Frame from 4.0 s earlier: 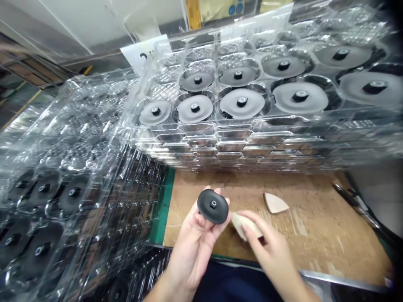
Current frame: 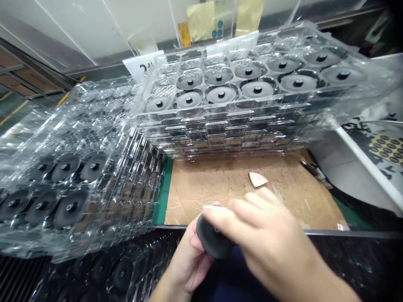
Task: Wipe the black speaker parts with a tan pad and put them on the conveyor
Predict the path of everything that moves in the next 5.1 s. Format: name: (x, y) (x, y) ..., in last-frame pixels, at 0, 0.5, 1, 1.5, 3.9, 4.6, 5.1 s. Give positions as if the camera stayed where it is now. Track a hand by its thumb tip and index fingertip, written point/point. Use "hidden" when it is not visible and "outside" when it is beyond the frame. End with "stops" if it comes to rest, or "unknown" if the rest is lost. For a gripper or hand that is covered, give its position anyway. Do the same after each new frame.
black oval speaker part: (214, 236) (210, 227) (205, 222) (200, 215) (216, 229) (220, 232) (204, 211)
tan wedge-shaped pad: hidden (204, 204) (184, 207) (230, 207) (212, 213) (208, 207) (243, 221)
left hand: (209, 239)/(224, 213) (201, 232)/(210, 199) unknown
right hand: (222, 225)/(202, 220) (221, 220)/(198, 212) (215, 213)/(196, 200) (233, 210)/(226, 200) (242, 232)/(215, 223) (244, 232)/(223, 214) (245, 219)/(236, 207)

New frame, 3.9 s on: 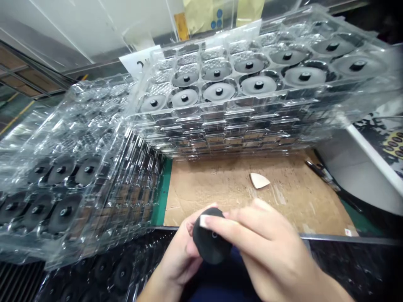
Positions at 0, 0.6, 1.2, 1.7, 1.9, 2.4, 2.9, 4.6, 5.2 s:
black oval speaker part: (212, 237) (216, 241) (200, 217) (214, 224) (202, 222) (218, 233) hidden hidden (214, 237)
tan wedge-shaped pad: (208, 221) (203, 215) (243, 225) (199, 225) (206, 247) (220, 208) (213, 202) (202, 234) (237, 205)
left hand: (199, 245)/(216, 209) (210, 245)/(220, 209) (187, 231)/(200, 195) (207, 226)/(210, 200) (204, 230)/(205, 201) (216, 234)/(219, 205) unknown
right hand: (240, 244)/(210, 232) (241, 244)/(218, 224) (245, 223)/(236, 210) (230, 236)/(213, 212) (210, 239)/(191, 226) (243, 237)/(222, 217) (230, 216)/(210, 208) (224, 242)/(202, 235) (243, 219)/(227, 204)

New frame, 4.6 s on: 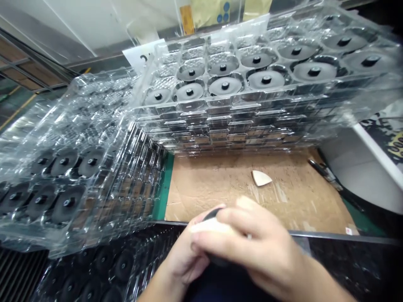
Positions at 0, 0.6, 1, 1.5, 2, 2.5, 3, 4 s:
black oval speaker part: hidden (218, 230) (215, 226) (210, 220) (209, 215) (223, 227) (223, 239) (204, 222)
tan wedge-shaped pad: (207, 226) (241, 200) (206, 223) (237, 218) (217, 241) (243, 226) (207, 217) (225, 205)
right hand: (229, 234)/(207, 227) (247, 214)/(231, 198) (220, 240)/(201, 231) (241, 217)/(232, 210) (230, 246)/(209, 229) (253, 236)/(233, 219) (238, 220)/(214, 213) (234, 207)/(224, 201)

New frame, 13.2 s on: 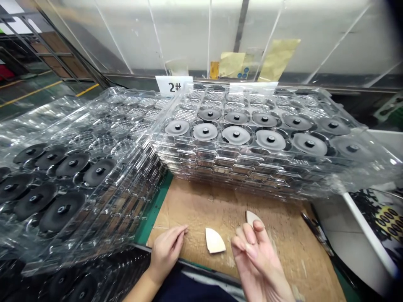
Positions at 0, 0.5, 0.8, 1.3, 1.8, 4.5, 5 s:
right hand: (254, 244)/(259, 226) (263, 254)/(269, 236) (265, 257)/(269, 238) (259, 258)/(265, 239) (255, 261)/(264, 238) unknown

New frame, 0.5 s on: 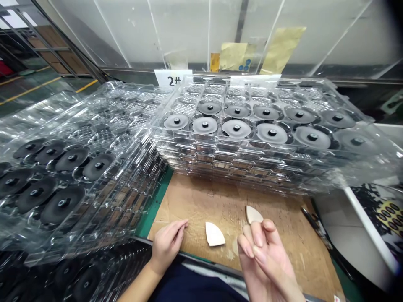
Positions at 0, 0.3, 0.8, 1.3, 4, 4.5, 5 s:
right hand: (262, 245)/(268, 229) (263, 249)/(268, 231) (257, 249)/(264, 231) (253, 252)/(262, 231) unknown

